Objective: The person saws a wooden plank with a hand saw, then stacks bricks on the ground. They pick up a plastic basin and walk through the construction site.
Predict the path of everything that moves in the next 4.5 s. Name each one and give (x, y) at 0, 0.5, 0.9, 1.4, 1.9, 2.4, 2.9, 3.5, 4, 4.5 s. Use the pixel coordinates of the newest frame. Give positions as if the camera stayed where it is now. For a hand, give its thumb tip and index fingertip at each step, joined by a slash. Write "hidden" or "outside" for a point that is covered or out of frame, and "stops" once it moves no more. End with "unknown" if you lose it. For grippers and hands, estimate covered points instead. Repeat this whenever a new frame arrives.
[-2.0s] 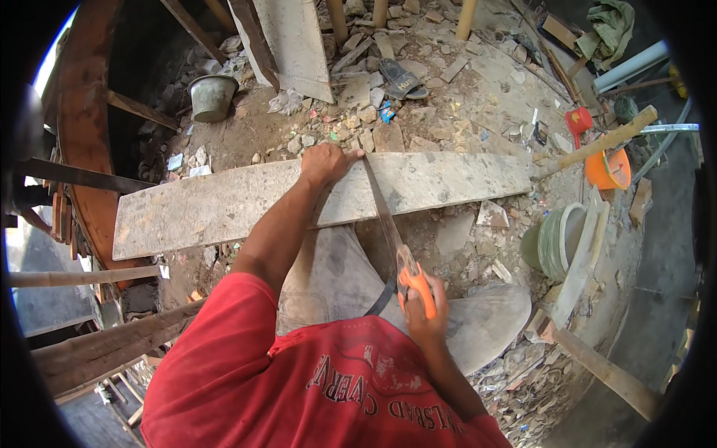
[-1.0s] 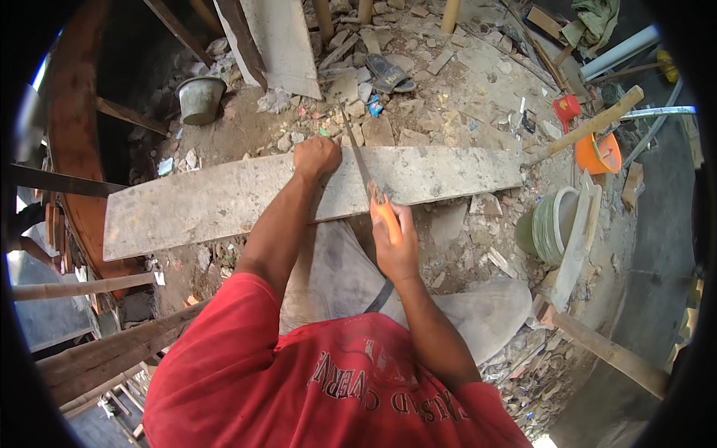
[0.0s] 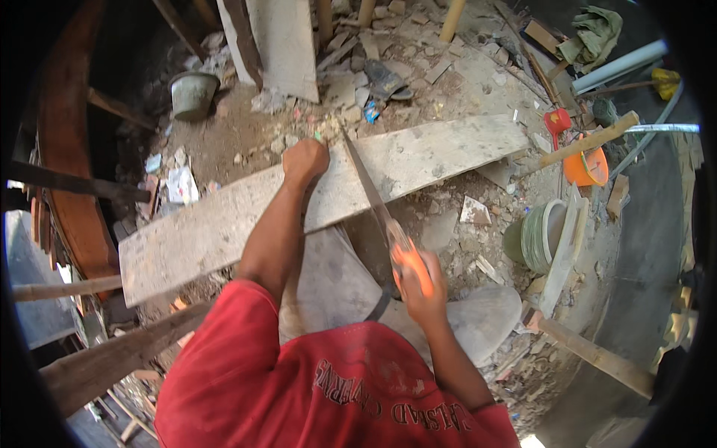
hand saw with orange handle: (389, 224) (393, 243) (400, 244) (392, 242) (379, 191) (385, 222) (392, 257) (389, 194) (392, 218) (403, 264)
long wooden plank: (308, 193) (289, 196) (292, 197) (290, 198) (292, 191) (292, 194) (293, 196) (304, 187) (297, 193) (316, 188)
left hand: (325, 139)/(313, 153) (340, 143)/(322, 154) (353, 163)/(321, 161) (357, 166)/(322, 165) (344, 147)/(327, 156) (342, 145)/(328, 153) (335, 151)/(324, 159) (344, 142)/(335, 148) (340, 145)/(327, 152) (334, 143)/(320, 152)
right hand: (406, 270)/(408, 255) (406, 283)/(413, 263) (417, 293)/(418, 276) (405, 290)/(409, 273) (386, 223)/(392, 215) (392, 264)/(397, 250) (403, 298)/(405, 285) (393, 231)/(399, 219) (402, 256)/(406, 246) (409, 296)/(414, 279)

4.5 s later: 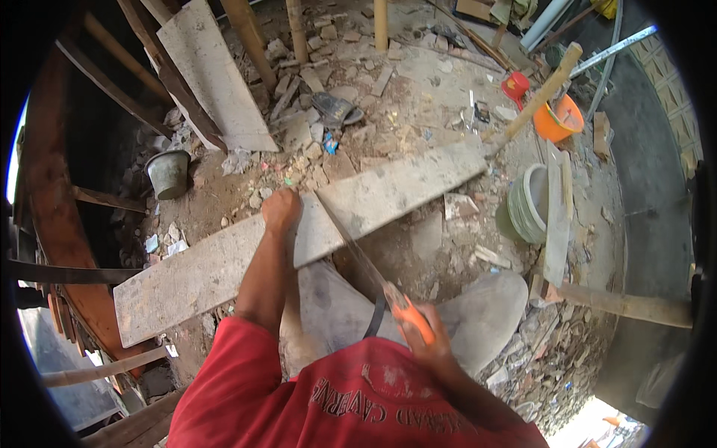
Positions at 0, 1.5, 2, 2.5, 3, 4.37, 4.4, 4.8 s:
hand saw with orange handle: (381, 282) (382, 246) (374, 199) (481, 245) (442, 246) stops
long wooden plank: (294, 233) (308, 221) (281, 226) (302, 232) (284, 252) (221, 218) (221, 217) (222, 210)
left hand: (296, 188)/(289, 198) (176, 223)/(161, 227) (134, 272)/(123, 291) (138, 290)/(143, 303) (122, 318)/(125, 330) (112, 173)/(102, 180) (115, 171)/(105, 183) (117, 181)/(108, 204)
right hand: (397, 310)/(398, 293) (390, 275)/(404, 261) (360, 210)/(372, 203) (441, 270)/(461, 256) (402, 150)/(406, 51) (331, 207)/(343, 179) (339, 202)/(352, 175) (461, 171)/(465, 179)

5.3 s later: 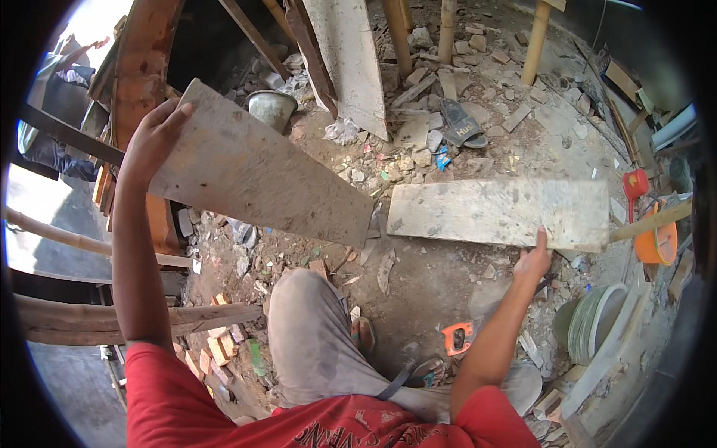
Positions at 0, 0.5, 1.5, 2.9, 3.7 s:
long wooden plank: (258, 174) (195, 138) (293, 245) hidden (52, 81)
shorter wooden plank piece: (499, 213) (273, 163) (318, 251) hidden hidden
left hand: (189, 105)/(192, 114) (145, 63)/(209, 55) (248, 270)/(244, 276) unknown
right hand: (544, 228)/(544, 229) (274, 239)/(325, 158) (483, 421)/(485, 422) (88, 46)/(105, 85) (70, 53)/(88, 36)

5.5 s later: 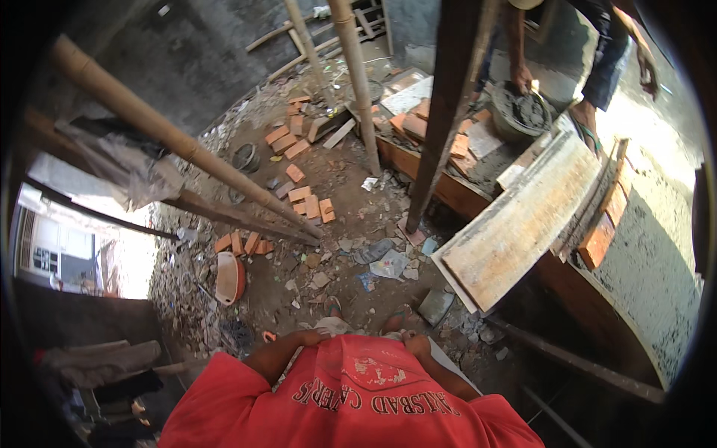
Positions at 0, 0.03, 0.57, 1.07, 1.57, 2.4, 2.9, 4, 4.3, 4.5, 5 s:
left hand: (330, 348)/(338, 339) (330, 348)/(337, 339) (319, 342)/(327, 342) (259, 378)/(261, 376) (221, 327)/(227, 324) (177, 222)/(183, 218) (139, 181)/(139, 180) (206, 115)/(214, 114) (216, 100)/(219, 104) (218, 98)/(224, 100) (212, 106)/(221, 108)
right hand: (400, 334)/(406, 337) (398, 330)/(404, 334) (299, 330)/(306, 336) (275, 304)/(293, 291) (267, 273)/(278, 270) (240, 224)/(249, 232) (217, 219)/(228, 226) (204, 160)/(209, 170) (197, 143)/(193, 153) (203, 127)/(204, 141) (203, 137)/(205, 149)

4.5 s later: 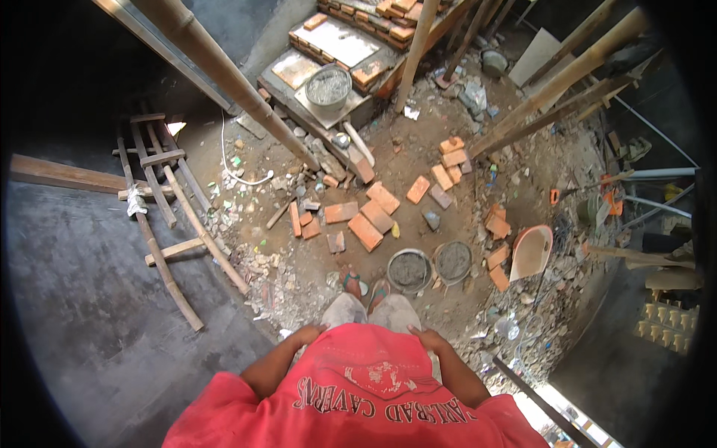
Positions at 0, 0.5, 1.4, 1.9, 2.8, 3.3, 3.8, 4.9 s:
pale orange brick: (383, 198) (383, 198) (383, 198) (383, 198) (383, 198) (383, 198) (384, 197) (411, 215)
white and teal flip-flop: hidden hidden (396, 271) (375, 262) (365, 268) (374, 272) stops
left hand: (330, 326)/(325, 322) (358, 326)/(349, 314) (400, 324)/(389, 317) (364, 268)/(363, 265) (364, 268)/(363, 263) (362, 267)/(361, 263) (360, 235)/(354, 237) (364, 229)/(357, 231)
right hand: (408, 327)/(418, 327) (418, 327)/(432, 317) (462, 320)/(466, 314) (370, 274)/(377, 267) (368, 265)/(374, 264) (363, 270)/(368, 271) (394, 205)/(402, 204) (407, 189)/(432, 190)

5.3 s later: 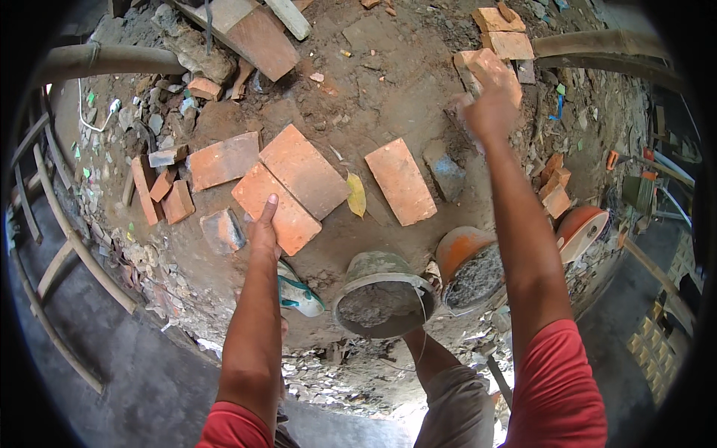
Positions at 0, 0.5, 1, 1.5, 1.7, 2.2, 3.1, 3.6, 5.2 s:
orange brick: (276, 209) (258, 229) (370, 85) (378, 77) (377, 76) (345, 71) (356, 96) (362, 90) (347, 81)
dusty brown-orange brick: (305, 171) (305, 171) (305, 171) (305, 171) (305, 171) (316, 179) (414, 70) (414, 83) (414, 83)
pale orange brick: (400, 181) (406, 177) (441, 169) (418, 101) (414, 98) (403, 113) (403, 113) hidden hidden
left hand: (275, 195)/(264, 198) (256, 223)/(238, 216) (374, 78)/(339, 65) (378, 112)/(337, 67) (378, 113)/(338, 66) (365, 91)/(332, 74) (386, 121)/(322, 108) (263, 175)/(227, 154) (167, 198)/(156, 191)
right hand: (458, 101)/(487, 72) (387, 189)/(421, 144) (410, 159)/(461, 138) (407, 94)/(435, 84) (404, 104)/(442, 92) (310, 205)/(345, 155) (422, 97)/(456, 56) (370, 118)/(370, 87) (181, 224)/(199, 185)

